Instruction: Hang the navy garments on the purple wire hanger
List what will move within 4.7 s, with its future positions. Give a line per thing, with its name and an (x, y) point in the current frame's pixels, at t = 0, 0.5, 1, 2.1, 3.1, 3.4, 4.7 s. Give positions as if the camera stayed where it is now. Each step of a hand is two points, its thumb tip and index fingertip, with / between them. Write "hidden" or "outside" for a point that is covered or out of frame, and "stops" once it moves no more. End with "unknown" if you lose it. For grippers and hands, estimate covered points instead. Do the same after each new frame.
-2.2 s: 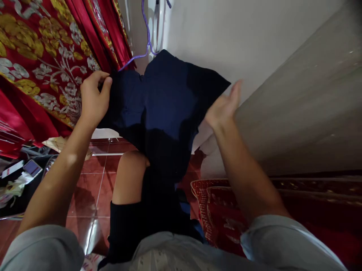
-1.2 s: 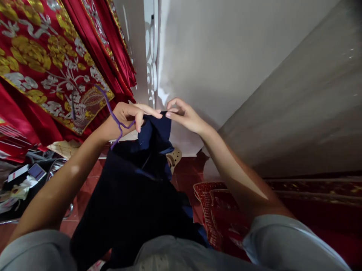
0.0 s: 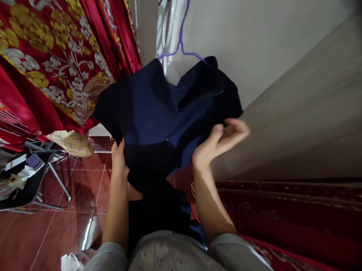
navy zip-up dress: (161, 132) (155, 126) (151, 127) (167, 132) (161, 126) (157, 148) (155, 138)
left hand: (128, 137)/(126, 137) (141, 148)/(138, 146) (130, 147)/(114, 139) (161, 115)/(162, 99) (123, 123)/(125, 126) (147, 122)/(149, 123) (124, 136)/(119, 142)
right hand: (176, 116)/(172, 124) (167, 129)/(164, 140) (168, 135)/(172, 142) (172, 78)/(168, 102) (162, 128)/(161, 137) (147, 136)/(149, 128) (164, 99)/(165, 102)

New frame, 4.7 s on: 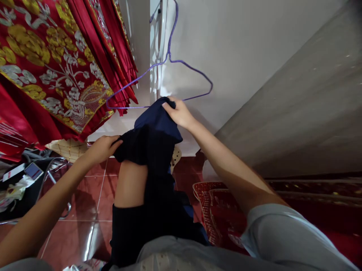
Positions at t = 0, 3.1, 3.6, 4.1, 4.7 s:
navy zip-up dress: (154, 143) (152, 143) (160, 136) (158, 135) (157, 134)
purple wire hanger: (167, 72) (120, 80) (159, 61) (158, 66) (158, 66)
left hand: (123, 142)/(118, 148) (98, 90)/(90, 81) (156, 135)/(164, 115) (156, 144)/(148, 156) (157, 157)/(152, 151)
right hand: (161, 104)/(162, 108) (206, 60)/(193, 71) (250, 89)/(223, 87) (178, 140)/(182, 132) (156, 154)/(157, 164)

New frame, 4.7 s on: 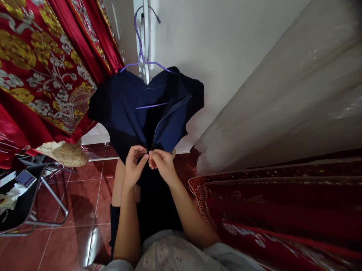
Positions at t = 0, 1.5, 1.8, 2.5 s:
navy zip-up dress: (148, 132) (145, 130) (143, 134) (151, 154)
left hand: (149, 154)/(144, 149) (108, 69)/(112, 82) (83, 113)/(95, 119) (148, 124)/(151, 115)
right hand: (148, 151)/(150, 161) (148, 118)/(154, 124) (154, 128)/(155, 134) (144, 133)/(145, 132)

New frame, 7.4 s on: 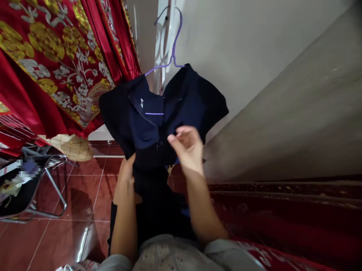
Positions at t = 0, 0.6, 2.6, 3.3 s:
navy zip-up dress: (158, 135) (159, 135) (150, 134) (165, 162)
right hand: (170, 137)/(175, 131) (168, 150)/(167, 160) (156, 142)/(153, 151) (158, 146)/(159, 150)

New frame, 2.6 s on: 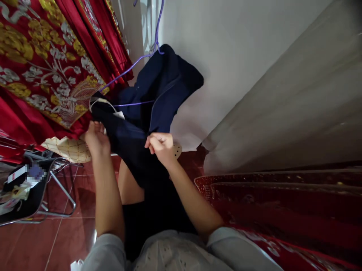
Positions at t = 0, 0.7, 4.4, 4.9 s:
navy zip-up dress: (144, 132) (160, 161) (175, 122) (172, 109)
purple wire hanger: (153, 59) (153, 59) (160, 50) (151, 10)
left hand: (89, 116)/(104, 121) (155, 131)/(165, 126) (101, 102)/(107, 99) (106, 97)/(104, 88)
right hand: (150, 140)/(148, 149) (152, 144)/(153, 148) (293, 30)/(226, 76) (228, 42)/(231, 67)

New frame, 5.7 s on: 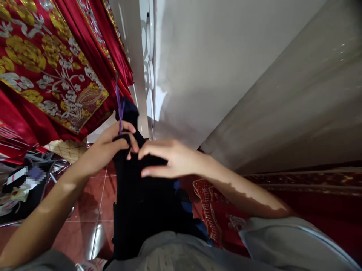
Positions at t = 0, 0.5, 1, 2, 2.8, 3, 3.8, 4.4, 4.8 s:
navy zip-up dress: (141, 181) (142, 155) (155, 132) (154, 131) (157, 133) (157, 133) (156, 132) (161, 130) (159, 131)
purple wire hanger: (120, 120) (116, 106) (155, 62) (151, 65) stops
left hand: (132, 144)/(136, 135) (101, 120)/(103, 109) (137, 134)/(145, 113) (151, 150)/(146, 141) (154, 157)/(157, 152) (154, 157)/(158, 153) (155, 156)/(158, 157) (161, 121)/(163, 115) (159, 83)/(162, 90)
right hand: (144, 168)/(143, 156) (178, 87)/(178, 103) (230, 69)/(213, 79) (154, 152)/(155, 148) (158, 149)/(158, 147) (157, 149)/(158, 148) (165, 131)/(164, 135) (166, 74)/(170, 84) (159, 79)/(167, 95)

